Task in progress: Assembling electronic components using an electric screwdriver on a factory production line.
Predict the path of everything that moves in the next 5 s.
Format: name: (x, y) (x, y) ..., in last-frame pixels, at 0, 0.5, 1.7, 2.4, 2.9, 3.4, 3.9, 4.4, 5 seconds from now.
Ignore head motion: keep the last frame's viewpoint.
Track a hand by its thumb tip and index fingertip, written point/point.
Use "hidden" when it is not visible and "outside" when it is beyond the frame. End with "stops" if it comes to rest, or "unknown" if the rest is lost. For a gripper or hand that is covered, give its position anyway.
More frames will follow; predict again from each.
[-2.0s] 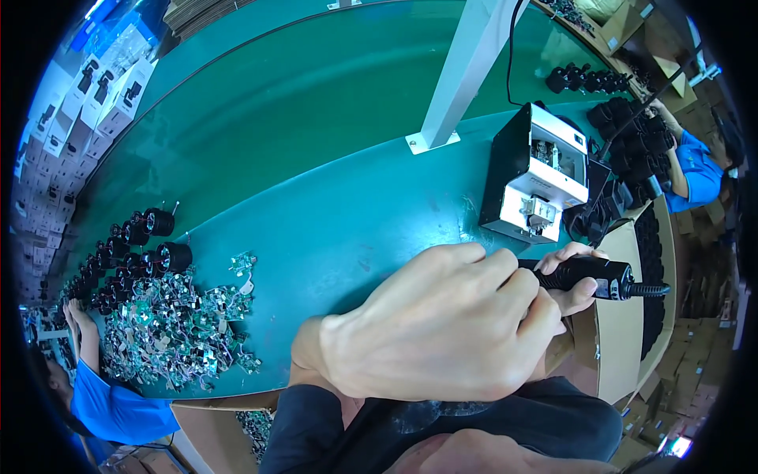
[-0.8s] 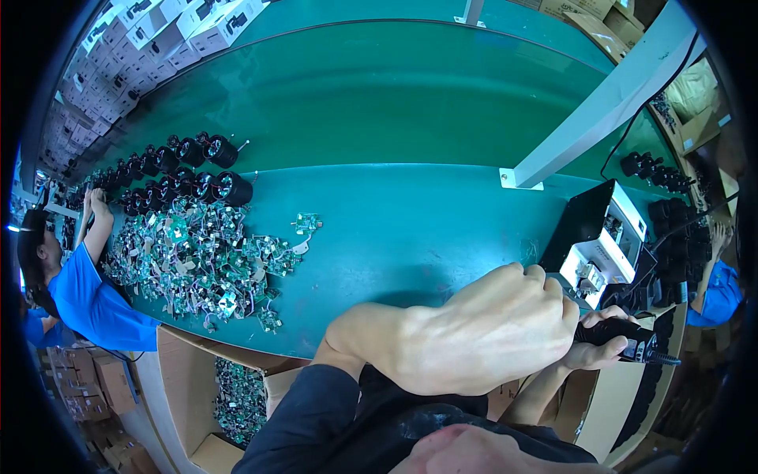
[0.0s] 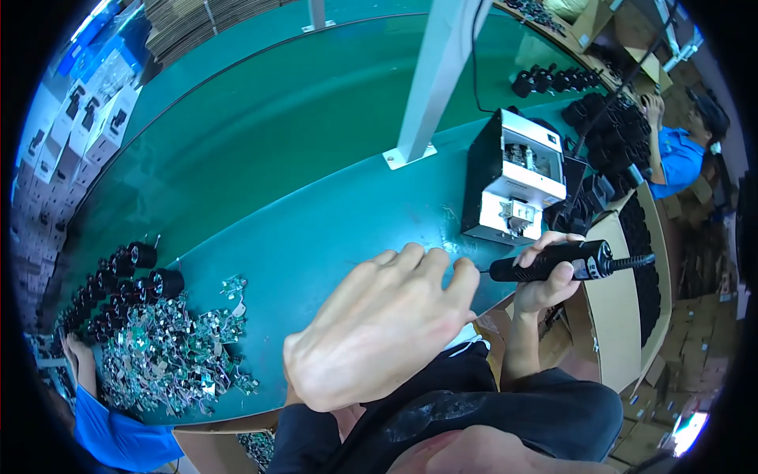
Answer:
black electric screwdriver: (557, 262) (554, 262) (562, 258) (567, 249) (572, 252) (579, 251) (558, 262) (557, 271) (557, 270)
left hand: (444, 309)/(440, 281) (446, 306)/(440, 273) (444, 294)/(441, 277) (463, 290)/(451, 287) (476, 292)/(460, 284) (466, 275)/(474, 239) (447, 252)/(443, 205) (344, 183)/(358, 173) (325, 183)/(339, 182)
right hand: (567, 262)/(567, 229) (561, 268)/(564, 232) (575, 262)/(566, 227) (585, 245)/(557, 234) (585, 252)/(557, 230) (584, 257)/(573, 222) (576, 264)/(575, 226) (581, 278)/(580, 238) (588, 278)/(582, 236)

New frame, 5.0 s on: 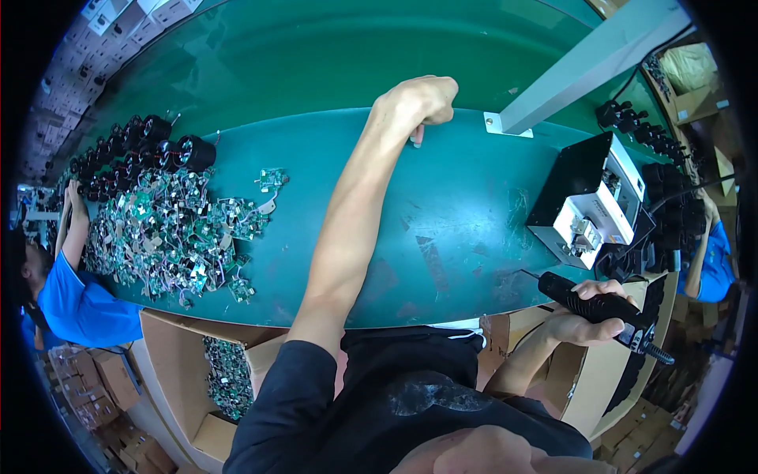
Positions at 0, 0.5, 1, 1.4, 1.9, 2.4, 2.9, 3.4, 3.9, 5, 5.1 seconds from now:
black electric screwdriver: (598, 308) (601, 304) (600, 306) (598, 306) (598, 306) (621, 311) (621, 311) (600, 306) (604, 308) (611, 309) (613, 307)
left hand: (421, 113)/(433, 119) (426, 115)/(436, 118) (442, 124)/(447, 104) (472, 133)/(472, 88) (533, 256)/(556, 212) (614, 306)/(588, 304) (619, 308)/(592, 306) (504, 250)/(524, 222) (526, 256)/(561, 205) (603, 289)/(635, 202) (601, 300)/(647, 208)

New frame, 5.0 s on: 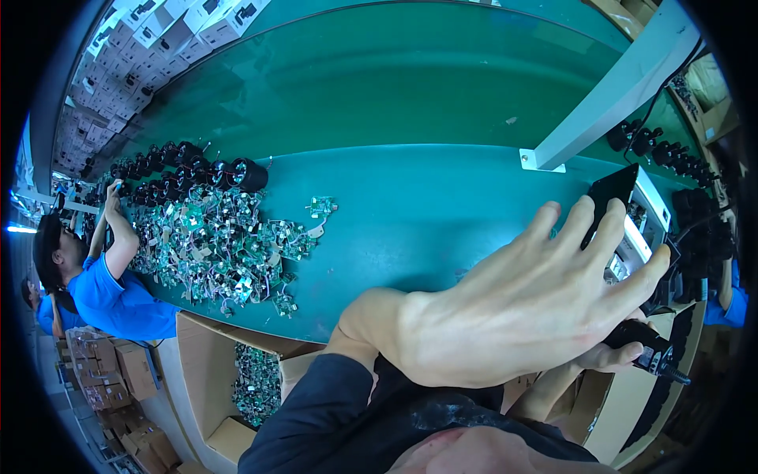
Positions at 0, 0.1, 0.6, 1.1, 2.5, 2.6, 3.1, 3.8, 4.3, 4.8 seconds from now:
black electric screwdriver: (634, 338) (636, 336) (626, 334) (626, 332) (614, 324) (614, 324) (620, 314) (617, 319) (615, 327) (622, 314)
left hand: (615, 314)/(645, 232) (613, 324)/(656, 237) (573, 320)/(644, 216) (572, 307)/(635, 213) (558, 416)/(568, 392) (546, 429)/(558, 406) (554, 449)/(550, 442) (593, 452)/(589, 447) outside outside
right hand: (640, 351)/(650, 318) (641, 352)/(651, 319) (638, 344)/(646, 310) (640, 344)/(650, 310) (651, 328)/(650, 298) (652, 328)/(650, 297) (663, 325)/(649, 292) (646, 316)/(645, 290) (619, 327)/(637, 303) (624, 306)/(641, 287)

